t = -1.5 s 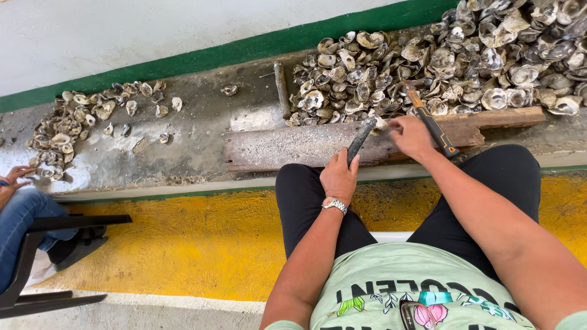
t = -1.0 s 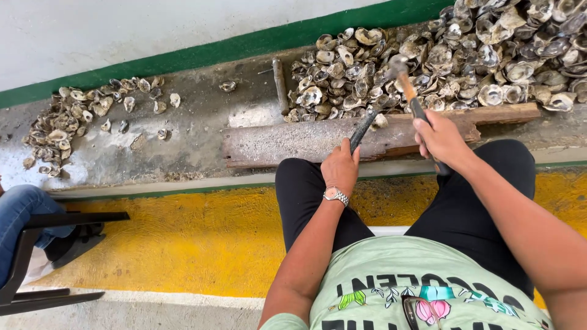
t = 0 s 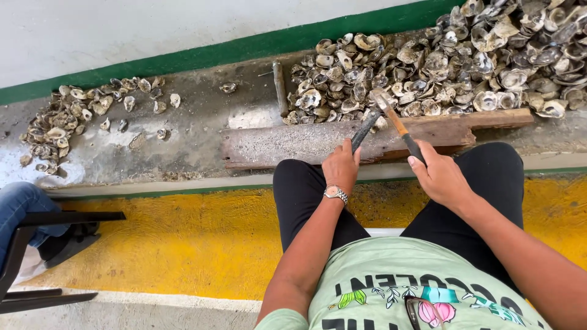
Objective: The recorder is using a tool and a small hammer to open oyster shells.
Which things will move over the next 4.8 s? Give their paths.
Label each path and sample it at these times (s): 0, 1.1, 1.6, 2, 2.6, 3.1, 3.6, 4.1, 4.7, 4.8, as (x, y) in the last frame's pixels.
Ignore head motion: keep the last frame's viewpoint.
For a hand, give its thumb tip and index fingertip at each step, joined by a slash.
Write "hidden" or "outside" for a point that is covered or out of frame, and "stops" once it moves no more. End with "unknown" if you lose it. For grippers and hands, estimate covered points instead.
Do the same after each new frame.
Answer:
small hammer with orange and black handle: (405, 136) (407, 139) (406, 130) (417, 142) (407, 141) (396, 144) (397, 142) (400, 136) stops
dark gray rod-shaped tool: (363, 132) (340, 133) (335, 123) (348, 141) (341, 139) (333, 134) (348, 132) stops
left hand: (360, 148)/(348, 144) (342, 145)/(333, 145) (340, 139)/(332, 139) (351, 152)/(343, 156) (344, 150)/(336, 152) (336, 148)/(326, 147) (345, 145)/(333, 145) stops
right hand: (411, 161)/(413, 146) (414, 153)/(406, 151) (405, 143)/(403, 147) (421, 145)/(411, 150) (410, 153)/(407, 153) (398, 157)/(398, 163) (400, 156)/(399, 160) (403, 151)/(394, 148) (400, 154)/(392, 151) (400, 156)/(392, 153)

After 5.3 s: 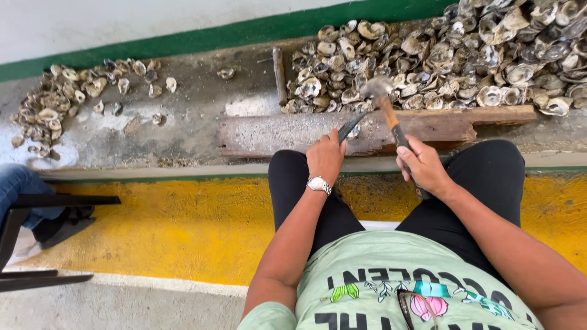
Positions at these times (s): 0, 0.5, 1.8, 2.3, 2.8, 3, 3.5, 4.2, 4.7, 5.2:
small hammer with orange and black handle: (397, 132) (388, 146) (424, 114) (421, 106) stops
dark gray rod-shaped tool: (349, 127) (347, 130) (345, 135) (366, 136) (368, 138) (365, 138) (336, 136) (337, 135) (334, 134) (331, 134)
oyster shell: (353, 131) (353, 131) (353, 131) (384, 132) (386, 134) (389, 133) (409, 133) hidden hidden hidden
left hand: (345, 142)/(333, 132) (343, 146)/(331, 136) (344, 148)/(333, 143) (365, 153)/(354, 146) (366, 157)/(358, 147) (365, 156)/(357, 148) (341, 150)/(337, 151) stops
right hand: (399, 150)/(393, 146) (397, 158)/(391, 152) (413, 129)/(425, 121) (381, 127)/(388, 119) (386, 127)/(391, 126) (387, 127)/(390, 123) (409, 128)/(408, 122) (346, 99)/(342, 94) (390, 108)/(385, 111) (366, 126)/(365, 117)

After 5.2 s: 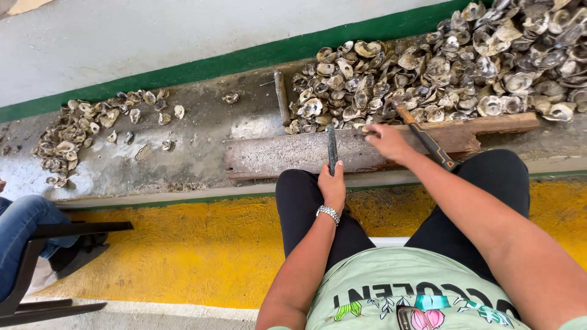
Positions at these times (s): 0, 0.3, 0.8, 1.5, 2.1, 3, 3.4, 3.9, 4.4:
small hammer with orange and black handle: (420, 134) (420, 134) (406, 133) (416, 168) (410, 173) (397, 173) (395, 170) (400, 168) (395, 167)
dark gray rod-shaped tool: (332, 149) (332, 147) (346, 148) (353, 147) (358, 145) stops
left hand: (340, 162)/(337, 163) (340, 161)/(335, 162) (349, 163)/(341, 160) (353, 164)/(342, 155) (356, 163)/(345, 155) (358, 164)/(348, 162) (358, 163)/(347, 155) (357, 165)/(346, 160) (357, 167)/(346, 160)
right hand: (366, 139)/(365, 130) (377, 147)/(376, 131) (403, 136)/(404, 135) (410, 174)/(411, 176) (409, 178)/(412, 170) (403, 181)/(410, 177) (403, 178)/(410, 175) (405, 178)/(411, 167) (401, 178)/(406, 176)

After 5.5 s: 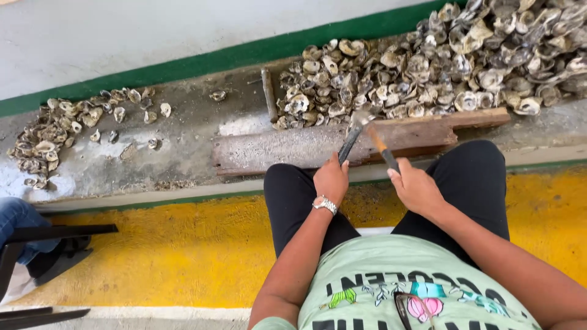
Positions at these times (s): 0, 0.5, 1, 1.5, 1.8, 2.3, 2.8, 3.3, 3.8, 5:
small hammer with orange and black handle: (386, 153) (391, 152) (389, 154) (408, 120) (404, 126) stops
dark gray rod-shaped tool: (349, 143) (349, 146) (349, 144) (343, 146) (363, 146) (361, 150) (340, 144) (334, 147) (334, 149) (329, 144)
oyster shell: hidden hidden hidden hidden (376, 127) (387, 135) (384, 135) (389, 140) hidden hidden
left hand: (347, 162)/(336, 157) (347, 163)/(335, 154) (347, 162)/(337, 154) (344, 162)/(337, 157) (357, 165)/(348, 152) (357, 167)/(350, 154) (343, 158)/(334, 152) (337, 158)/(331, 158) (338, 159)/(333, 162) (334, 155)/(330, 155)
right hand: (391, 172)/(399, 171) (395, 172)/(401, 164) (395, 169)/(403, 178) (408, 131)/(422, 130) (404, 142)/(416, 137) (386, 140)/(385, 134) (387, 140)/(384, 131) (393, 139)/(388, 134) (311, 113)/(312, 105) (369, 95)/(377, 80)

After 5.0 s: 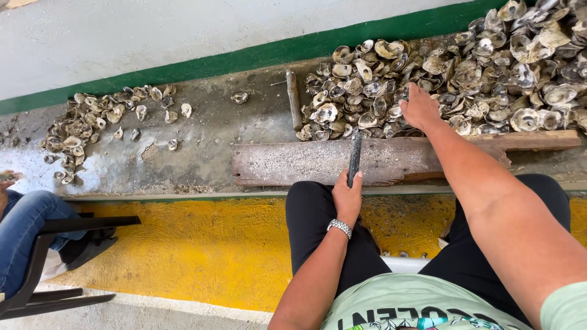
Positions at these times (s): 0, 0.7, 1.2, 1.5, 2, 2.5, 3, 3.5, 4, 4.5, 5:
small hammer with orange and black handle: (443, 147) (443, 147) (443, 147) (443, 147) (443, 147) (447, 152) (462, 187) (447, 181) (435, 187) (420, 200) (418, 199)
dark gray rod-shaped tool: (354, 159) (355, 158) (354, 156) (354, 155) (351, 156) (357, 164) (364, 165) (367, 167) stops
oyster shell: hidden (400, 100) (391, 112) (396, 110) (394, 137) (388, 154) stops
left hand: (360, 172)/(355, 171) (360, 172)/(355, 171) (360, 171)/(354, 170) (360, 170)/(354, 169) (358, 170)/(350, 167) (361, 179)/(352, 173) (366, 182)/(358, 175) stops
right hand: (402, 101)/(412, 83) (399, 106)/(403, 91) (387, 118)/(395, 109) (399, 114)/(396, 104) (407, 133)/(399, 128) (451, 161)/(466, 143) (450, 191)/(453, 198) (438, 192)/(439, 197) (437, 199)/(432, 199) (429, 214)/(425, 207) (427, 219)/(423, 216)

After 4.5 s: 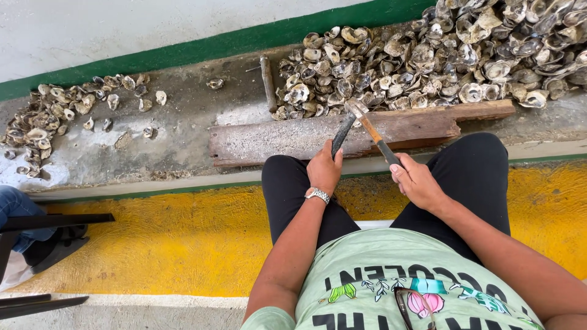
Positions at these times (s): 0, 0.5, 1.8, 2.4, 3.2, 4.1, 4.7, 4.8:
small hammer with orange and black handle: (382, 146) (379, 147) (377, 150) (377, 151) (392, 108) (380, 119) stops
dark gray rod-shaped tool: (342, 135) (342, 133) (343, 136) (342, 136) (339, 133) (332, 134) (323, 131) (323, 132)
oyster shell: (355, 122) (355, 122) (355, 122) (355, 122) (355, 122) (355, 122) (375, 122) (380, 121)
left hand: (341, 150)/(332, 140) (340, 149)/(330, 138) (341, 150)/(332, 139) (341, 150)/(331, 138) (339, 150)/(329, 141) (334, 148)/(325, 140) (328, 145)/(321, 142) (329, 146)/(321, 143)
right hand: (392, 167)/(390, 163) (391, 172)/(388, 171) (391, 171)/(389, 165) (390, 170)/(389, 165) (403, 121)/(413, 121) (370, 123)/(371, 111) (377, 119)/(377, 116) (380, 113)/(378, 110)

